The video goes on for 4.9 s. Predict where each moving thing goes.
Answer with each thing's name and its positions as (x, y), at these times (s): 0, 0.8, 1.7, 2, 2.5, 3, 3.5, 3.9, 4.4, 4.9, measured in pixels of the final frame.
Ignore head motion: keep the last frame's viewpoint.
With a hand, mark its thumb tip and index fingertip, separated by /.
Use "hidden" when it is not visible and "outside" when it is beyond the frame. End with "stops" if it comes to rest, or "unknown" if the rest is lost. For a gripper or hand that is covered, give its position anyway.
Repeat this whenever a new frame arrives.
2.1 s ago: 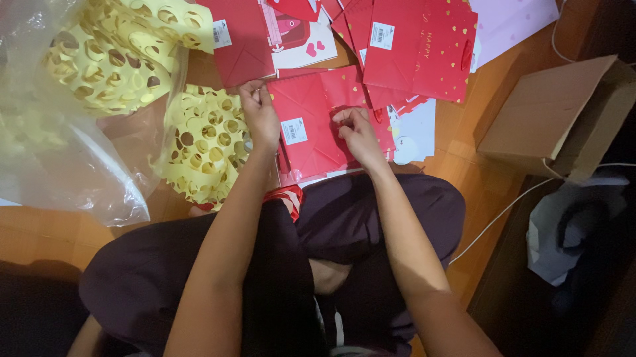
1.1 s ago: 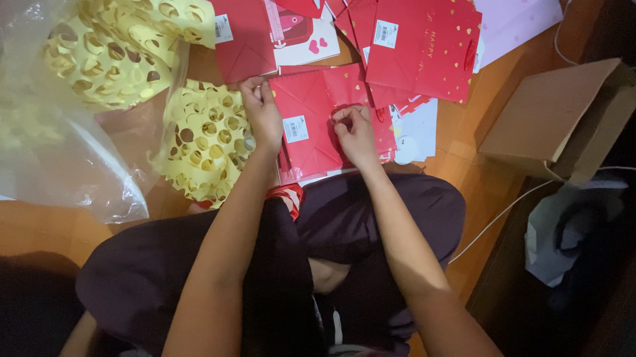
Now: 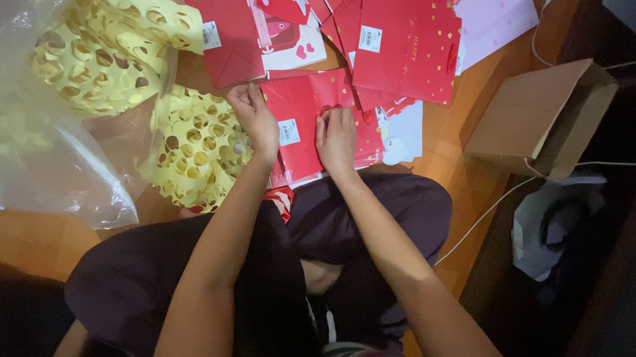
red gift bag with gold hearts: (318, 123) (320, 122) (319, 121) (319, 122) (327, 115) (392, 79) (429, 51) (424, 50) stops
left hand: (252, 85)/(250, 87) (255, 86)/(250, 88) (274, 89)/(253, 84) (274, 89)/(253, 85) (269, 82)/(240, 77) (231, 38)/(218, 37) (302, 95)/(293, 73) (311, 113)/(319, 96) (320, 116)/(325, 100) (282, 91)/(277, 63)
right hand: (319, 119)/(326, 119) (329, 119)/(329, 102) (325, 114)/(328, 101) (320, 115)/(328, 103) (301, 180)/(330, 116) (441, 146)/(458, 124) (395, 99)/(397, 71) (341, 101)/(343, 91) (333, 104)/(336, 102) (340, 101)/(339, 102)

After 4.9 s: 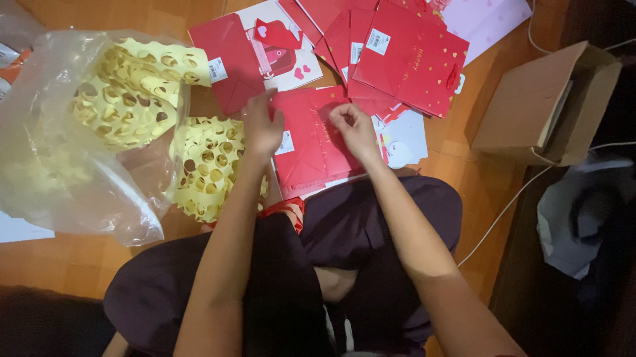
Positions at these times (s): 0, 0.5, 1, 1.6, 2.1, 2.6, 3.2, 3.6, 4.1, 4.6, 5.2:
red gift bag with gold hearts: (323, 137) (323, 137) (320, 135) (320, 132) (327, 136) (324, 138) (322, 145) (315, 143) (312, 142) stops
small clear round sticker: (331, 118) (327, 121) (330, 119) (331, 115) (343, 109) (338, 111) (338, 112) (334, 113) (329, 117) (327, 128) (323, 133)
left hand: (278, 113)/(271, 89) (256, 97)/(262, 91) (292, 130)/(297, 127) (308, 133)/(311, 117) (311, 132)/(317, 124) (307, 118)/(319, 111) (298, 133)/(304, 140) (284, 138)/(301, 143) (281, 141)/(301, 145) (274, 136)/(290, 134) (283, 126)/(296, 132)
right hand: (332, 115)/(332, 117) (342, 111)/(333, 124) (349, 106)/(338, 120) (349, 105)/(339, 115) (362, 105)/(351, 108) (356, 107)/(344, 110) (357, 108)/(345, 112) (353, 109)/(343, 113) (339, 126)/(338, 120) (339, 133)/(334, 127) (326, 128)/(330, 133)

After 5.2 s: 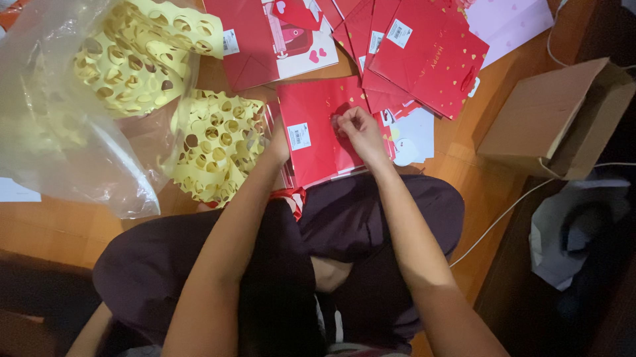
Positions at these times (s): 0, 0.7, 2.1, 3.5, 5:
left hand: (293, 110)/(306, 118) (306, 124)/(311, 127) (316, 122)/(314, 114) (261, 90)/(280, 97) (302, 118)/(283, 99)
right hand: (341, 117)/(343, 123) (345, 115)/(344, 121) (357, 108)/(350, 114) (336, 131)/(339, 120) (328, 129)/(339, 128)

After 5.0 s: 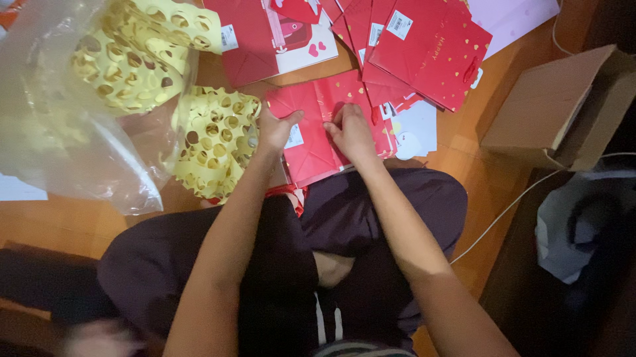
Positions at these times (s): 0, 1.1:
red gift bag with gold hearts: (323, 127) (356, 146)
left hand: (303, 113)/(283, 95) (314, 155)/(280, 124)

